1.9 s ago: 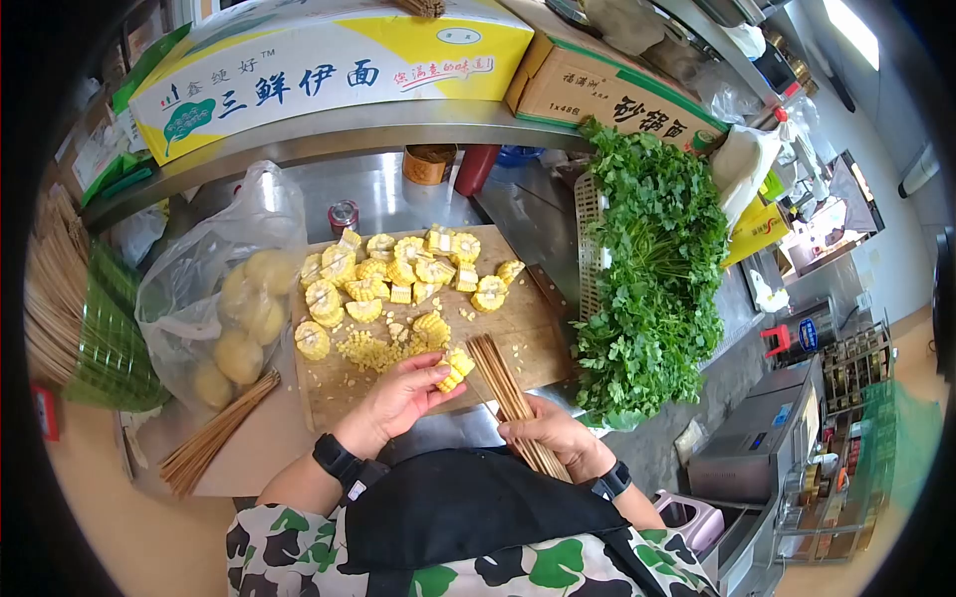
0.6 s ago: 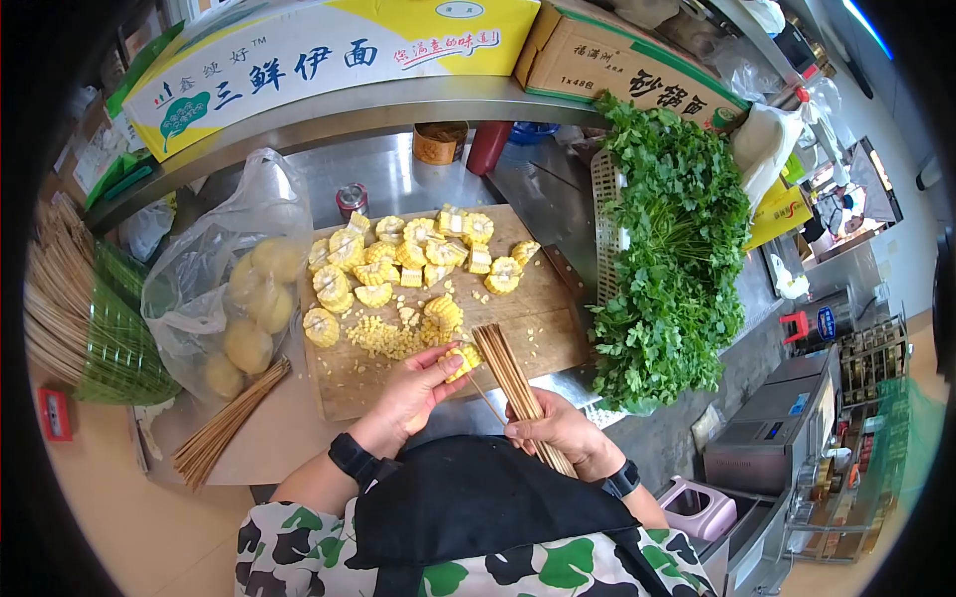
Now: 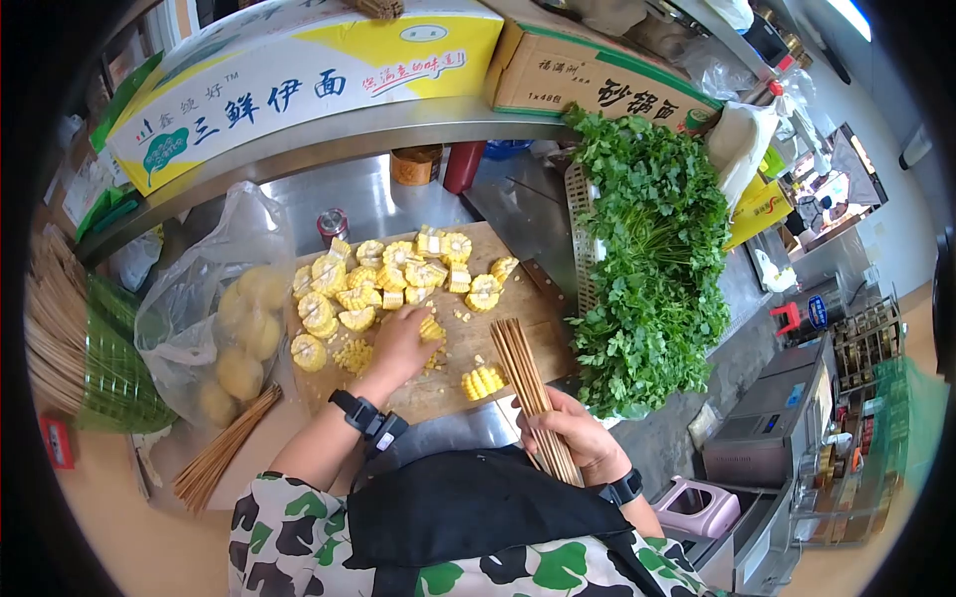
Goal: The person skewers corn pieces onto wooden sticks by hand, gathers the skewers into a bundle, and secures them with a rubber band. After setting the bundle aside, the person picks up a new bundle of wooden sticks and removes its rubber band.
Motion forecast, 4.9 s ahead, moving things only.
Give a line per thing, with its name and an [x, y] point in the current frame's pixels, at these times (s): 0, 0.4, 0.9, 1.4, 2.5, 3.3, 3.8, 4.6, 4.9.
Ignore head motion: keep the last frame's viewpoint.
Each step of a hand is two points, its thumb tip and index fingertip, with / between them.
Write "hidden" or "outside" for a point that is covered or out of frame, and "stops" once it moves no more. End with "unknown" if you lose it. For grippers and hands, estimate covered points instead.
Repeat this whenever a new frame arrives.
bundle of wooden skewers: [535, 401] [534, 399] [515, 402] [510, 405] [512, 404] [547, 382] [524, 380] [512, 399] [512, 403]
yellow corn piece: [482, 382] [479, 383] [459, 391] [455, 395] hidden [503, 371] [478, 373] [470, 393] [471, 394]
yellow corn piece: [429, 327] [421, 330] [398, 350] [416, 346] [466, 400] hidden hidden hidden hidden
yellow corn piece: [481, 298] [481, 298] [481, 298] [481, 298] [481, 298] [483, 290] [417, 315] [422, 340] [434, 350]
left hand: [436, 340]/[427, 311] [427, 346]/[424, 314] [387, 359]/[398, 327] [405, 350]/[416, 331] [470, 403]/[473, 374] [482, 310]/[484, 298] [406, 310]/[418, 307] [416, 342]/[424, 325] [433, 358]/[437, 337]
right hand: [530, 420]/[519, 402] [527, 422]/[521, 410] [504, 429]/[496, 410] [496, 441]/[491, 417] [494, 437]/[493, 416] [539, 406]/[532, 389] [512, 411]/[505, 386] [498, 438]/[499, 412] [501, 443]/[500, 416]

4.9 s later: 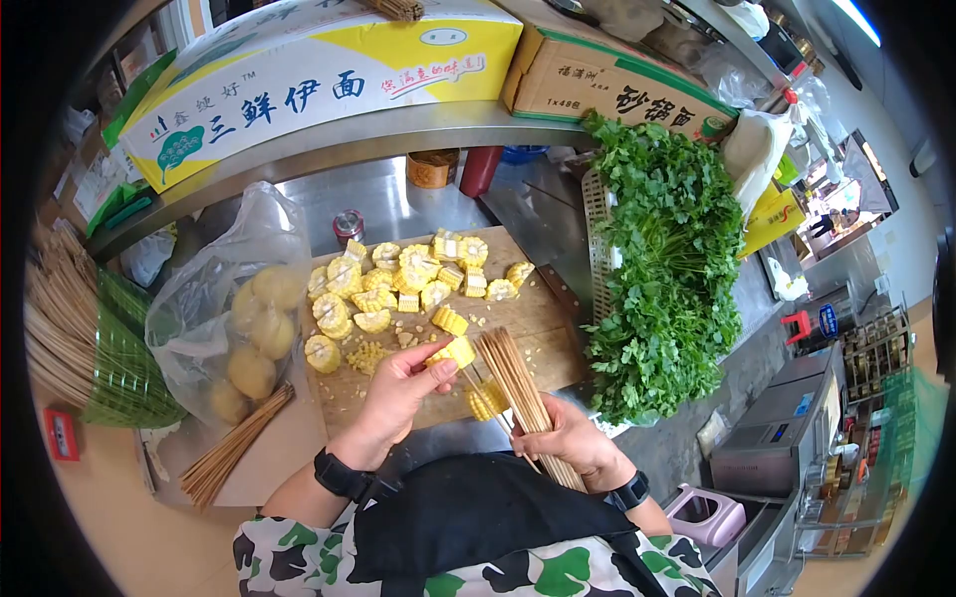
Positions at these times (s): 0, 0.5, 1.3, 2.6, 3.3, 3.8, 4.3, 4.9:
bundle of wooden skewers: [527, 409] [530, 408] [523, 410] [585, 378] [545, 393] [542, 413] stops
yellow corn piece: [451, 355] [456, 353] [440, 353] [550, 360] [508, 387] [502, 406] stops
yellow corn piece: [500, 290] [500, 290] [500, 290] [507, 283] [443, 334] [455, 337] [457, 338] [477, 367]
left hand: [451, 363]/[454, 342] [461, 353]/[464, 340] [423, 342]/[443, 347] [503, 287]/[512, 273] [434, 320]/[450, 308] [448, 349]/[454, 326] [451, 347]/[461, 332] [489, 385]/[489, 355]
right hand: [516, 449]/[515, 422] [513, 440]/[509, 409] [507, 443]/[504, 417] [575, 397]/[566, 376] [530, 425]/[521, 399] [520, 442]/[521, 420] [523, 438]/[521, 413] [529, 439]/[523, 416]

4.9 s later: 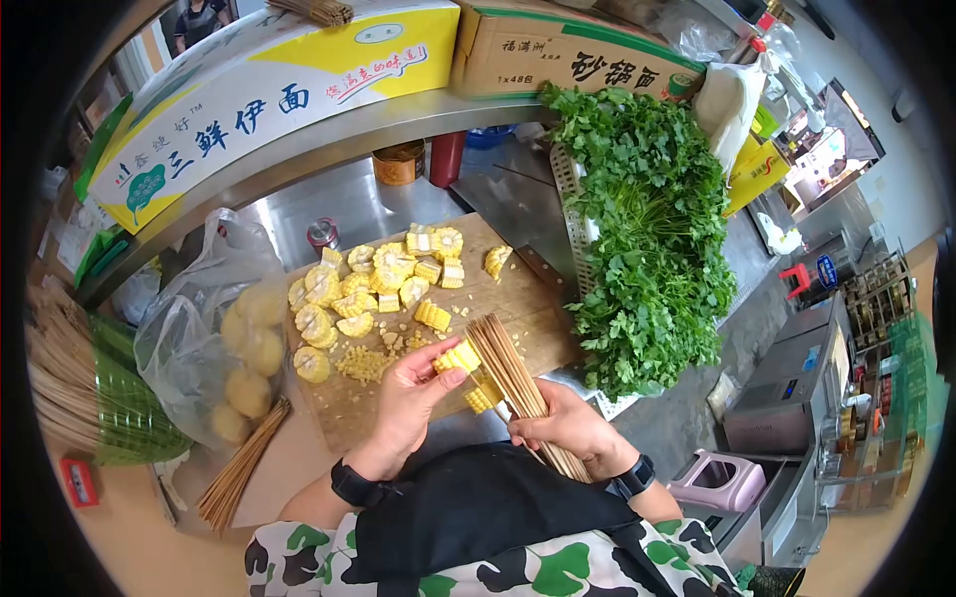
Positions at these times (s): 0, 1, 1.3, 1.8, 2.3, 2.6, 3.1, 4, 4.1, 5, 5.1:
bundle of wooden skewers: [526, 397] [572, 349] [533, 372] [531, 399] [516, 407] [516, 410] [519, 407] [514, 403] [517, 402] [523, 402] [528, 401]
yellow corn piece: [457, 360] [529, 328] [483, 358] [478, 382] [458, 394] [460, 397] [464, 396] hidden hidden hidden hidden
yellow corn piece: [496, 260] [492, 262] [420, 304] [389, 359] [416, 348] [419, 351] [432, 364] [463, 395] [465, 391] [469, 393] [475, 390]
left hand: [466, 378]/[463, 346] [484, 265]/[488, 250] [402, 308]/[424, 275] [376, 367]/[386, 335] [401, 354]/[413, 330] [405, 357]/[416, 334] [428, 380]/[426, 344] [465, 413]/[460, 379] [466, 400]/[453, 364] [440, 344]/[443, 345] [402, 324]/[409, 327]
right hand: [513, 429]/[505, 406] [561, 372]/[555, 358] [522, 401]/[512, 381] [514, 423]/[513, 401] [496, 444]/[498, 421] [497, 448]/[499, 425] [504, 452]/[503, 424] [497, 441]/[496, 416] [495, 436]/[494, 410] [506, 428]/[500, 403] [512, 425]/[506, 401]

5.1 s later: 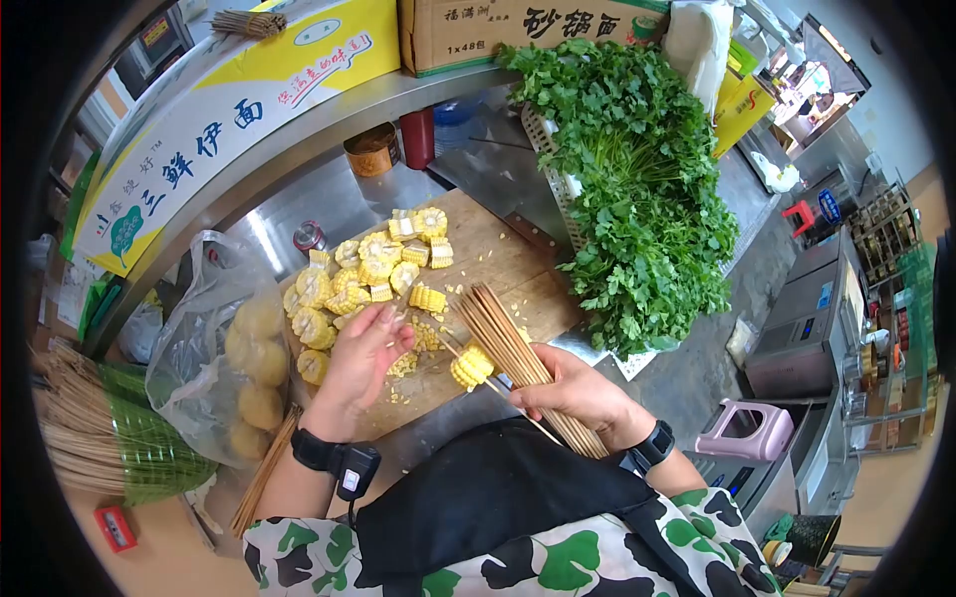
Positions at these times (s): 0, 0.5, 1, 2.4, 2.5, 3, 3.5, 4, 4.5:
bundle of wooden skewers: [527, 372] [528, 359] [531, 344] [518, 354] [511, 358] [507, 371] [510, 372] [511, 375] [527, 355]
yellow corn piece: [472, 367] [476, 358] [481, 339] [468, 354] [462, 360] [456, 375] [459, 374] hidden hidden
yellow corn piece: [427, 298] [427, 298] [427, 298] [385, 314] [378, 322] [411, 342] [408, 341] [438, 363] [470, 352]
left hand: [389, 310]/[397, 313] [416, 396]/[421, 392] [387, 355]/[393, 348] [397, 319]/[385, 301] [378, 323]/[381, 310] [389, 337]/[408, 330] [390, 339]/[405, 327] [441, 372]/[434, 336] [474, 356]/[475, 337]
right hand: [513, 399]/[506, 375] [521, 391]/[511, 367] [527, 367]/[513, 347] [505, 389]/[501, 369] [499, 395]/[495, 373] [491, 414]/[485, 386] [495, 413]/[490, 386] [503, 421]/[498, 395] [514, 389]/[507, 361]

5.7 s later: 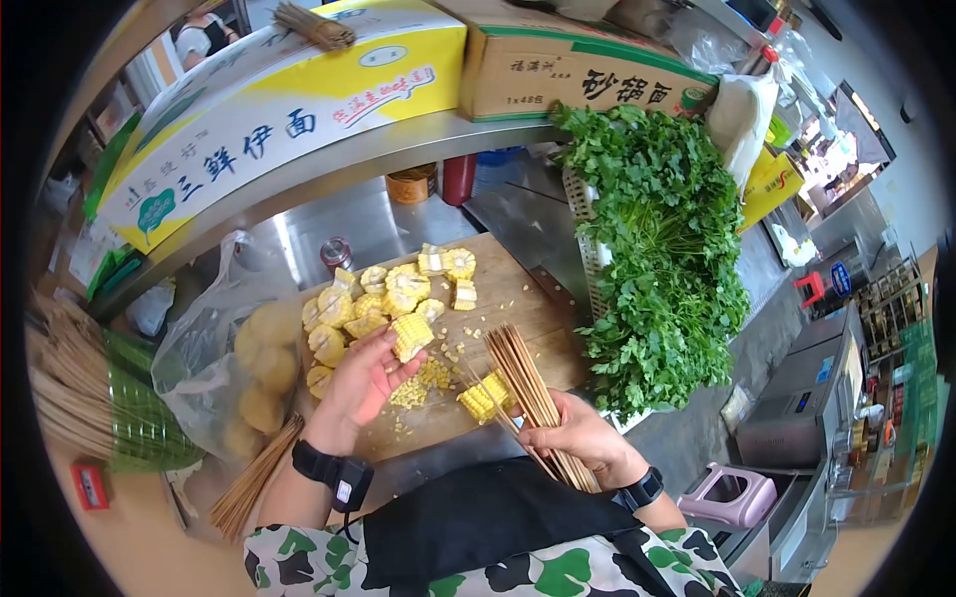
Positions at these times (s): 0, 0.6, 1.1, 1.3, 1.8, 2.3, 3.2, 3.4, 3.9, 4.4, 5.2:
bundle of wooden skewers: [539, 409] [527, 426] [527, 427] [530, 425] [551, 393] [560, 379] [530, 428] stops
yellow corn piece: [482, 397] [468, 418] [475, 422] hidden hidden hidden hidden hidden hidden hidden hidden
yellow corn piece: [409, 336] [428, 364] [457, 394] [478, 405] [505, 385] [517, 370] hidden hidden hidden hidden hidden
yellow corn piece: hidden [400, 303] [400, 303] [400, 303] [400, 303] [400, 303] [379, 314] [386, 342] [422, 331] [427, 337] [441, 358]
left hand: [390, 335]/[404, 325] [414, 371]/[425, 354] [457, 408]/[455, 378] [477, 421]/[471, 394] [434, 334]/[433, 308] [502, 378]/[501, 356] [369, 332]/[365, 292] [374, 349]/[378, 323] [392, 336]/[406, 325] [399, 344]/[412, 328] [427, 366]/[433, 346]
right hand: [523, 441]/[515, 414] [504, 462]/[506, 437] [508, 464]/[505, 440] [512, 456]/[511, 435] [543, 416]/[535, 393] [546, 401]/[540, 381] [511, 459]/[507, 428] [509, 458]/[506, 433] [504, 458]/[502, 432] [504, 459]/[502, 436] [507, 463]/[508, 445]

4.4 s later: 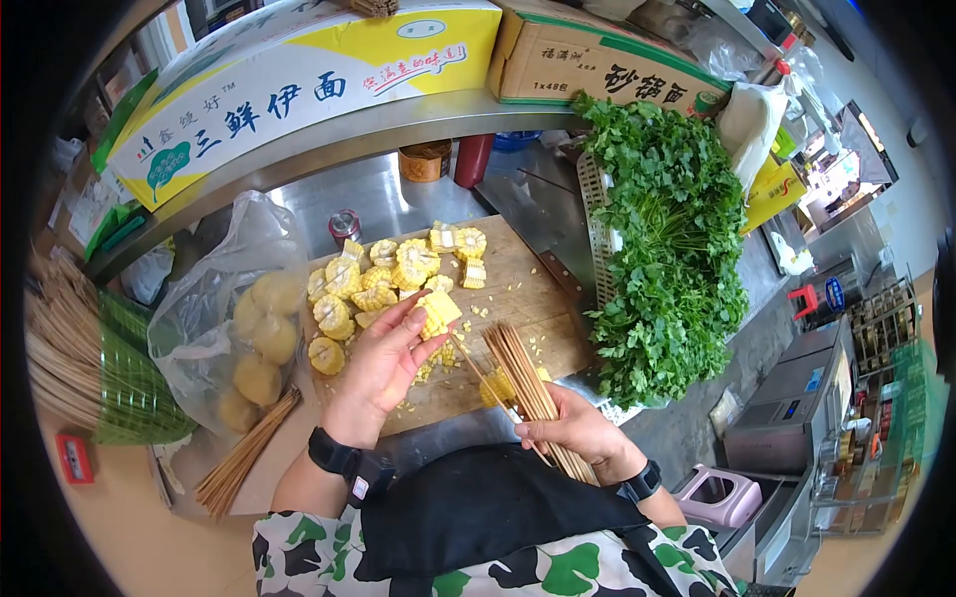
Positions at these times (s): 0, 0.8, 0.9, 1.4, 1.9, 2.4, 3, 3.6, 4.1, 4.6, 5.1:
bundle of wooden skewers: [538, 403] [537, 406] [540, 401] [534, 403] [535, 404] [536, 403] [546, 397] [571, 369] [555, 381] [548, 401] [544, 403]
yellow corn piece: [436, 312] [449, 334] [448, 329] [423, 317] [436, 332] [432, 332] [488, 369] [511, 351] [498, 358] [493, 365] [500, 383]
yellow corn piece: [474, 273] [474, 273] [474, 273] [474, 273] [474, 273] [474, 273] [474, 273] [476, 262] [457, 322] [462, 336] [475, 358]
left hand: [418, 311]/[430, 297] [444, 334]/[449, 317] [442, 326]/[447, 308] [405, 308]/[418, 304] [417, 322]/[432, 318] [426, 331]/[429, 310] [492, 363]/[492, 350] [484, 277]/[488, 267] [441, 311]/[455, 305] [454, 340]/[459, 319] [478, 371]/[473, 337]
right hand: [519, 432]/[516, 410] [520, 437]/[521, 419] [522, 430]/[522, 412] [515, 437]/[515, 415] [515, 438]/[519, 417] [517, 437]/[519, 418] [525, 419]/[522, 398] [556, 387]/[548, 370] [537, 404]/[536, 390] [526, 428]/[530, 412] [523, 432]/[527, 416]

